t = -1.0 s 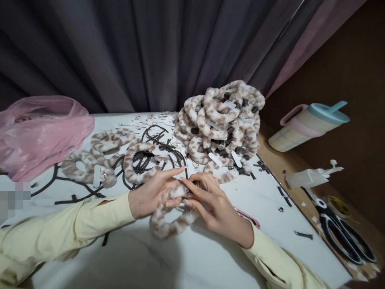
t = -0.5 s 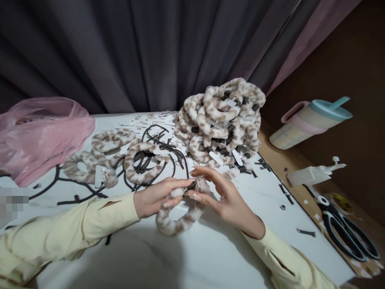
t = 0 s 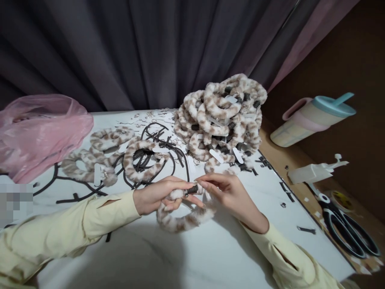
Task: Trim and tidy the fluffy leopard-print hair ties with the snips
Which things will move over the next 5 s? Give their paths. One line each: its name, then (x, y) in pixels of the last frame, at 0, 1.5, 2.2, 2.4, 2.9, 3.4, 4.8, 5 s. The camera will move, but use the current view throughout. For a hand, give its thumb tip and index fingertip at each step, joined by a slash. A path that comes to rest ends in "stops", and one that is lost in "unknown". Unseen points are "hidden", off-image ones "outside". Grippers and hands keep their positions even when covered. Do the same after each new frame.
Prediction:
fluffy leopard-print hair tie: (185, 209) (184, 210) (186, 209) (190, 213) (195, 200) (193, 197) (198, 188) (197, 184)
white glue bottle: (313, 173) (313, 173) (313, 173) (313, 173) (313, 173) (313, 173) hidden (256, 211)
left hand: (196, 184)/(195, 197) (193, 183)/(190, 191) (195, 188)/(191, 192) (197, 193)/(195, 201) (197, 181)/(192, 194) (201, 201)/(195, 213) (197, 185)/(194, 199) (198, 186)/(194, 197)
right hand: (199, 182)/(194, 185) (198, 188)/(195, 185) (193, 192)/(200, 172) (192, 196)/(196, 176) (202, 183)/(203, 168) (210, 174)/(193, 169) unknown

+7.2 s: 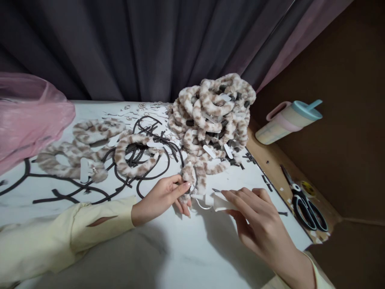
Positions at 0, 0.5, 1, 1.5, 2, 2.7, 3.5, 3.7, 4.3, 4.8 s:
white glue bottle: (227, 201) (227, 202) (230, 202) (226, 202) (231, 202) (337, 171) (295, 165) stops
pink thread snips: (220, 192) (220, 192) (220, 192) (220, 192) (220, 192) (220, 192) (220, 192) (234, 193) (219, 196) (211, 201)
left hand: (194, 183)/(190, 191) (193, 183)/(190, 192) (193, 182)/(189, 191) (194, 182)/(189, 192) (195, 182)/(189, 191) (194, 181)/(189, 190) (194, 181)/(191, 191) (192, 180)/(188, 190) (189, 175)/(189, 186) (187, 173)/(187, 184)
right hand: (233, 206)/(221, 197) (234, 206)/(221, 199) (236, 207)/(225, 199) (234, 207)/(222, 199) (236, 207)/(225, 199) (322, 170)/(320, 164) (247, 199)/(249, 196) (233, 196)/(229, 194) (208, 190)/(208, 188) (205, 200)/(201, 190)

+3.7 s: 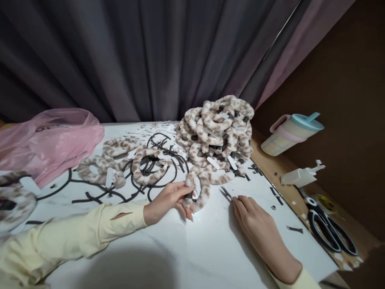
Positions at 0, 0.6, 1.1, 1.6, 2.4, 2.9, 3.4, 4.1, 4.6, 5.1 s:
fluffy leopard-print hair tie: (197, 189) (194, 187) (194, 185) (195, 184) (195, 184) (194, 182) (194, 181) stops
pink thread snips: (230, 197) (210, 192) (206, 198) (204, 200) (199, 198) (196, 196) (211, 194) (205, 193) stops
left hand: (196, 187)/(193, 197) (194, 183)/(194, 194) (192, 181)/(192, 192) (191, 182)/(192, 190) (192, 181)/(193, 190) (191, 181)/(187, 186) stops
right hand: (236, 206)/(233, 204) (209, 196)/(211, 195) (207, 206)/(203, 197) (205, 205)/(201, 199) (212, 211)/(199, 198) (205, 210)/(195, 199) (210, 196)/(207, 194) (200, 196)/(201, 200) (201, 199)/(197, 190) (204, 198)/(204, 200)

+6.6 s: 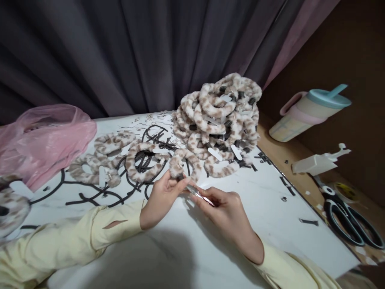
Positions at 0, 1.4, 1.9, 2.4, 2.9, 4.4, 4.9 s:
fluffy leopard-print hair tie: (185, 169) (191, 178) (188, 171) (190, 169) (189, 168) (186, 162) (187, 162)
pink thread snips: (202, 197) (207, 190) (208, 192) (201, 191) (201, 193) (194, 179) (194, 180)
left hand: (189, 177)/(184, 178) (187, 172)/(192, 178) (190, 170)/(196, 178) (189, 170)/(199, 179) (189, 170)/(197, 181) (181, 160)/(188, 168) (181, 160)/(188, 168)
right hand: (194, 196)/(201, 209) (204, 195)/(198, 191) (207, 197)/(201, 187) (199, 194)/(197, 195) (200, 196)/(195, 189) (190, 183)/(192, 194) (190, 182)/(194, 195)

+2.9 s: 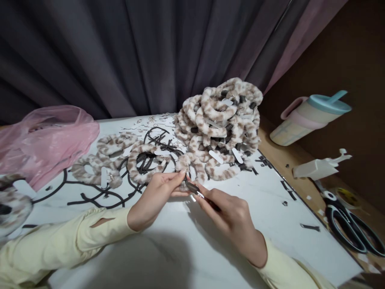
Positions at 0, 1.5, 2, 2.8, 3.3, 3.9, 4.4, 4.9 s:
pink thread snips: (202, 196) (195, 182) (195, 183) (195, 184) (196, 184) (192, 186) stops
left hand: (190, 173)/(198, 184) (182, 162)/(189, 170) (183, 163)/(190, 170) (185, 166)/(188, 174) stops
right hand: (201, 199)/(195, 192) (191, 185)/(193, 196) (191, 185)/(194, 198) (190, 186)/(190, 191) (194, 187)/(197, 198) (191, 186)/(194, 200) (192, 184)/(195, 196) (191, 184)/(199, 199)

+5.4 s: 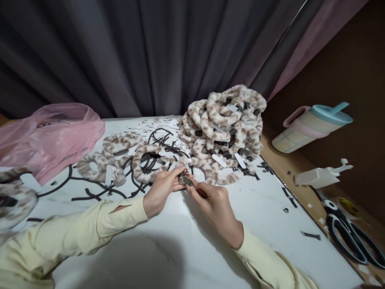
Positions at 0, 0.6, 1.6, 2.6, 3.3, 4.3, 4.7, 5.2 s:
fluffy leopard-print hair tie: (196, 171) (192, 169) (193, 192) (203, 194) (201, 199) (197, 211) (195, 212) (200, 207)
pink thread snips: (194, 186) (191, 185) (256, 207) stops
left hand: (187, 167)/(190, 173) (188, 167)/(190, 173) (189, 195)/(197, 185) (191, 206)/(200, 194) (195, 204)/(204, 201) (203, 199)/(202, 209) (202, 204)/(200, 211) (200, 195)/(197, 203)
right hand: (193, 186)/(196, 199) (189, 183)/(194, 196) (207, 200)/(204, 181) (213, 196)/(203, 194) (208, 198)/(202, 200) (209, 199)/(199, 195) (210, 201)/(201, 203) (207, 202)/(202, 186)

